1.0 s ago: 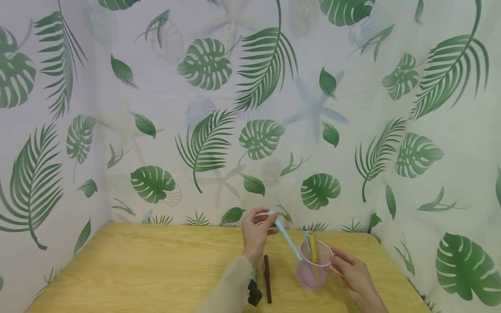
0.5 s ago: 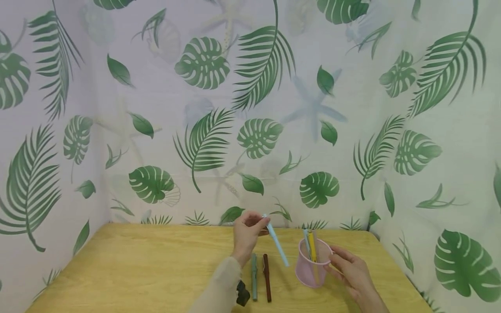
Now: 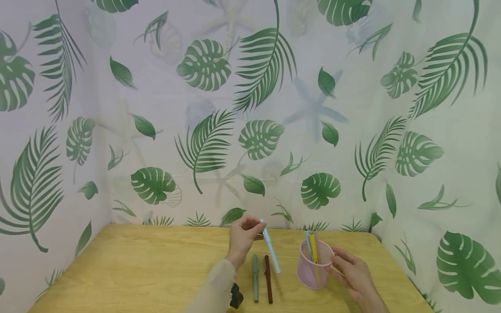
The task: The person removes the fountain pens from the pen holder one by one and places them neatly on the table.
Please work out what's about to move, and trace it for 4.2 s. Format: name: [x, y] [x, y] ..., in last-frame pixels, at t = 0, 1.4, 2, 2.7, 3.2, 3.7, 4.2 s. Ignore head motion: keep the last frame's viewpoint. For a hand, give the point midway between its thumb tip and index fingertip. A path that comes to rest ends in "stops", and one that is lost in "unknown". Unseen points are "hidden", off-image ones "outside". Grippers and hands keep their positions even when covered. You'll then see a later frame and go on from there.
light blue fountain pen: [271, 248] [250, 265] [244, 276] [247, 277] stops
left hand: [270, 218] [255, 232] [251, 243] [252, 246] stops

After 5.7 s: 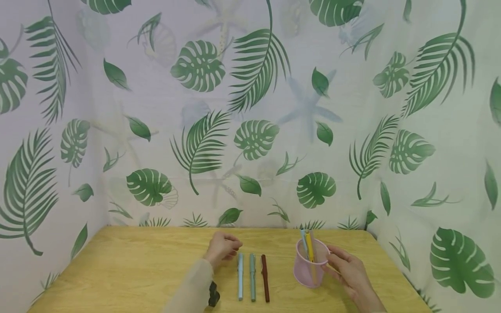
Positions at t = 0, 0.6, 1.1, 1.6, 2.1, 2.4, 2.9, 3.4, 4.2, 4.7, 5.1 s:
left hand: [249, 236] [258, 227] [272, 225] [290, 230] [298, 231] [298, 232] [304, 234] [309, 231] [311, 231] [308, 229] [305, 224]

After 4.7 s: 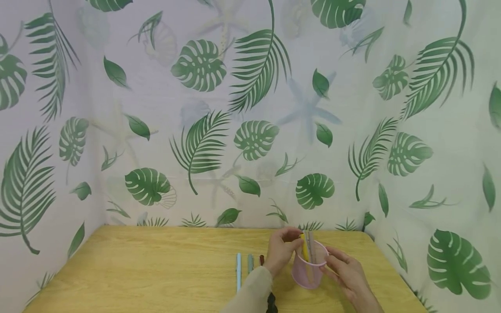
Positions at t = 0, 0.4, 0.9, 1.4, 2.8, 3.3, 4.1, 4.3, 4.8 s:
yellow fountain pen: [306, 255] [305, 252] [303, 245] [296, 240] [266, 241] [260, 243] [251, 246] [250, 247] [244, 253]
left hand: [307, 230] [304, 225] [300, 218] [288, 213] [262, 214] [259, 218] [252, 218] [252, 219] [250, 224]

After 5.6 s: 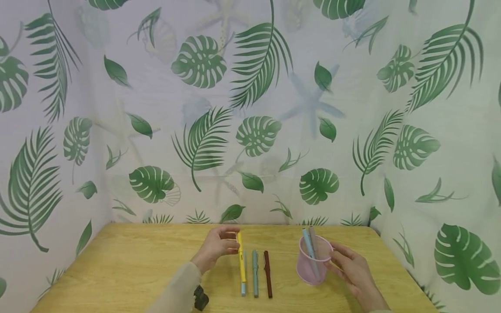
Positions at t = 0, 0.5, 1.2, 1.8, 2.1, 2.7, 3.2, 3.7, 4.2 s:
yellow fountain pen: [242, 257] [234, 264] [231, 271] [229, 272] [232, 271] stops
left hand: [249, 230] [244, 237] [243, 244] [241, 246] stops

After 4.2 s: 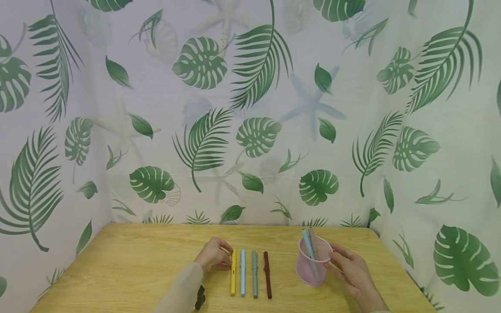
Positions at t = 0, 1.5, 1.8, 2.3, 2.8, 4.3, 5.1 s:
left hand: [242, 249] [259, 230] [265, 229] [270, 229] [277, 228] [302, 230] [307, 227]

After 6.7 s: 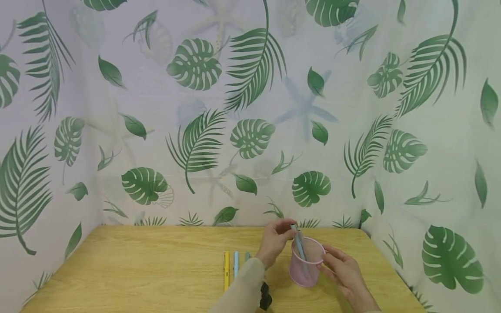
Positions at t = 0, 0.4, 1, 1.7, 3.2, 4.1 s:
light blue fountain pen: [300, 248] [297, 243] [292, 235] [284, 233] [244, 247] [228, 256]
left hand: [300, 221] [298, 216] [290, 209] [277, 207] [246, 217] [234, 223]

